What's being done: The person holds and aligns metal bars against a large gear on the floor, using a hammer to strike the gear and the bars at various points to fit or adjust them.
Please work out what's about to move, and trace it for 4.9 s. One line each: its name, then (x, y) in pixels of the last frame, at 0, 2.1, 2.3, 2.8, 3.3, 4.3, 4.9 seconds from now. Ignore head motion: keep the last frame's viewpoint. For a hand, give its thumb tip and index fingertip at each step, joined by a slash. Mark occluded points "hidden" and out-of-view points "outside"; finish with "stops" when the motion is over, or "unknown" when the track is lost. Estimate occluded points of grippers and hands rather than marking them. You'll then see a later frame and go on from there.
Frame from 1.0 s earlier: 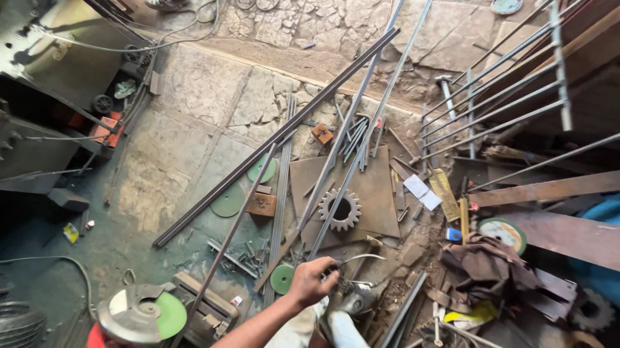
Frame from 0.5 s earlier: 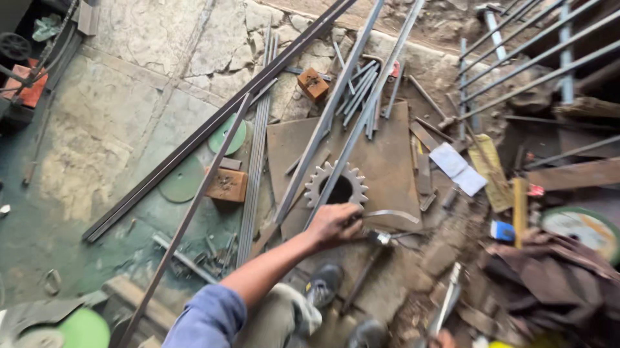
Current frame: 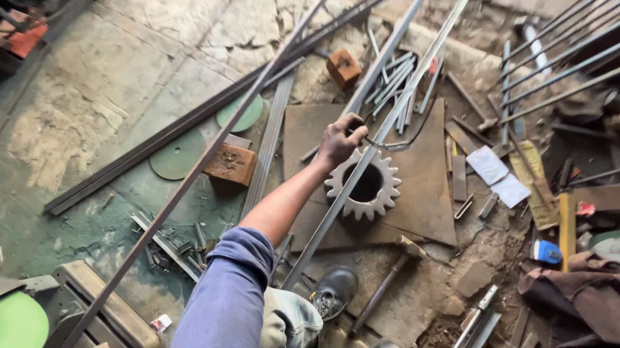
safety glasses: (389, 143) (381, 191) (381, 189) (373, 180) (370, 190) (406, 213) hidden
left hand: (366, 127)/(363, 124) (341, 172)/(351, 159) (336, 172)/(345, 157) (330, 163)/(333, 153) (346, 174)/(349, 168) (370, 198)/(376, 205) (346, 163)/(346, 146)

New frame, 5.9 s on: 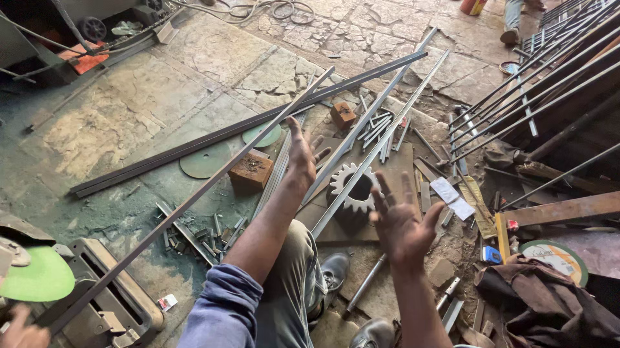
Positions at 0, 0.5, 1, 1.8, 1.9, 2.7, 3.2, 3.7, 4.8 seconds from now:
hammer: (371, 275) (371, 275) (371, 275) (382, 263) (382, 264) hidden hidden (382, 269) (384, 234)
long silver angle bar: (379, 146) (379, 146) (379, 146) (379, 146) (379, 146) (353, 141) (342, 173) (358, 176) (363, 122)
left hand: (288, 119)/(299, 124) (272, 128)/(280, 128) (305, 129)/(323, 129) (312, 237)/(304, 216) (310, 250)/(303, 230) (311, 224)/(307, 224) (307, 290)/(308, 281) (282, 284)/(286, 274) (258, 79)/(199, 49)
right hand: (448, 202)/(406, 170) (422, 167)/(377, 140) (381, 242)/(377, 243) (358, 286)/(368, 288) (358, 281)/(368, 282) (368, 285)/(367, 285) (368, 266)/(365, 263) (398, 246)/(394, 241) (395, 231)/(403, 227)

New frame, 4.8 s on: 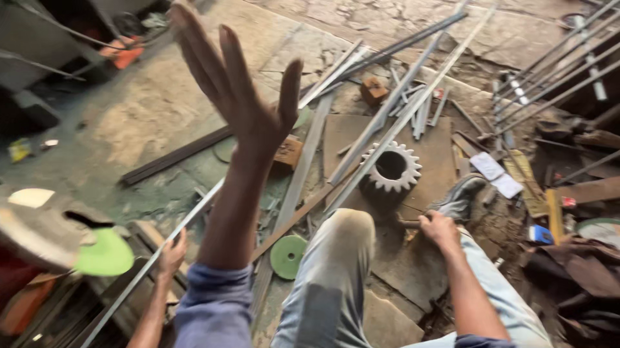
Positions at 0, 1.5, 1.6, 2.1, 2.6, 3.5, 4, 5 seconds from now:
hammer: (415, 224) (404, 247) (406, 256) (395, 253) (398, 251) (408, 252) (405, 261) (398, 258)
long silver angle bar: (409, 113) (407, 115) (412, 115) (470, 108) (494, 110) (409, 141) (367, 195) (387, 184)
left hand: (290, 66)/(230, 36) (345, 200)/(340, 187) (356, 199)/(348, 190) (463, 153)/(482, 155) (480, 112)/(507, 132) (385, 200)/(383, 197) (289, 296)/(286, 280) (353, 223)/(345, 234)
right hand: (421, 218)/(429, 214) (411, 260)/(411, 256) (407, 263)/(407, 257) (399, 257)/(401, 257) (396, 255)/(396, 253) (423, 265)/(419, 262) (416, 288)/(425, 276) (389, 304)/(390, 299)

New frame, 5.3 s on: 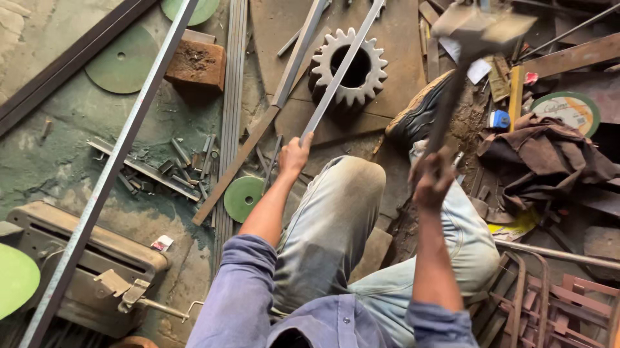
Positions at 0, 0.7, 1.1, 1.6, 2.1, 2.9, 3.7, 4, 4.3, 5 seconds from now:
hammer: (450, 97) (378, 125) (383, 161) (371, 174) (377, 178) (374, 187) (374, 192) (373, 193) (377, 195) (377, 159)
long silver angle bar: (347, 63) (346, 61) (355, 74) (373, 15) (384, 11) outside outside outside outside (325, 102)
left hand: (312, 134)/(301, 145) (306, 157)/(293, 154) (253, 268)/(241, 254) (305, 149)/(290, 132) (301, 164)/(285, 148) (525, 253)/(579, 184) outside outside outside (289, 207)/(282, 200)
right hand: (431, 158)/(425, 156) (378, 162)/(375, 163) (374, 199)/(367, 199) (374, 200)/(377, 195) (376, 197)/(380, 197) (376, 205)/(380, 203) (370, 201)/(378, 195) (372, 202)/(378, 196) (375, 204)/(381, 198) (376, 214)/(376, 207)

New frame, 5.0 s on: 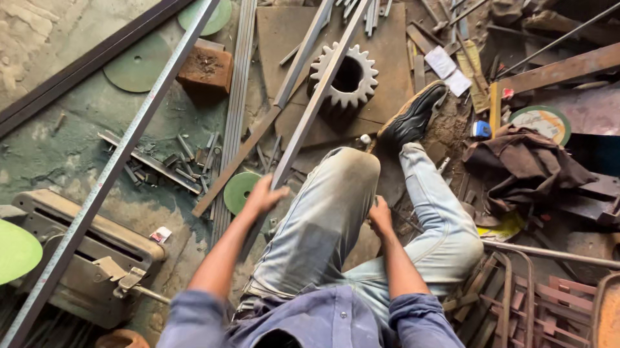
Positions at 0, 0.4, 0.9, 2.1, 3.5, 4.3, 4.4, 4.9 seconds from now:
hammer: (369, 151) (369, 150) (398, 132) (359, 137) (358, 133) (361, 133) (360, 134) (376, 153)
long silver angle bar: (320, 95) (322, 94) (342, 75) (336, 74) (572, 88) (405, 71) (368, 66) (338, 55)
left hand: (287, 191)/(281, 187) (287, 181)/(275, 170) (315, 145)/(301, 141) (250, 245)/(238, 233) (561, 159)/(564, 69) (356, 149)/(369, 168) (320, 170)/(318, 173) (280, 192)/(268, 177)
right hand: (369, 201)/(369, 197) (365, 200)/(363, 206) (392, 169)/(387, 174) (365, 177)/(364, 176) (365, 187)/(368, 189) (367, 191)/(368, 190) (366, 193)/(366, 189) (372, 186)/(368, 195)

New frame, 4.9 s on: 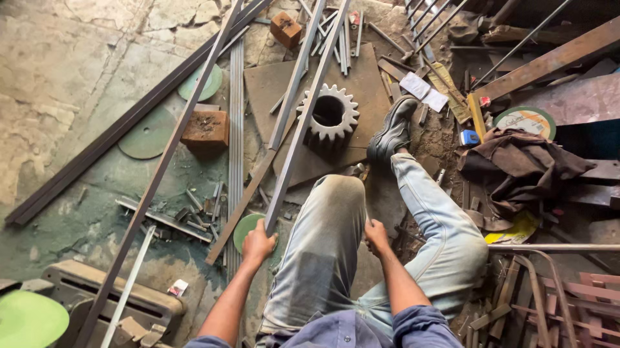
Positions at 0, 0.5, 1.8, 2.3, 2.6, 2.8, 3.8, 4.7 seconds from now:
hammer: (362, 184) (359, 176) (355, 179) (363, 200) (365, 192) (365, 191) (362, 182) (363, 188)
long silver angle bar: (310, 104) (317, 94) (317, 81) (317, 76) (301, 73) (303, 75) (292, 98) (295, 90)
left hand: (276, 235)/(264, 222) (300, 209)/(285, 198) (306, 186)/(290, 176) (300, 185)/(285, 167) (281, 176)/(268, 158) (281, 168)/(267, 153) (291, 144)/(274, 137) (281, 155)/(274, 153)
right hand: (365, 216)/(363, 225) (360, 222)/(360, 223) (357, 229)/(358, 228) (364, 223)/(365, 206) (365, 200)/(371, 192) (359, 191)/(367, 185) (361, 185)/(370, 182) (363, 187)/(370, 186)

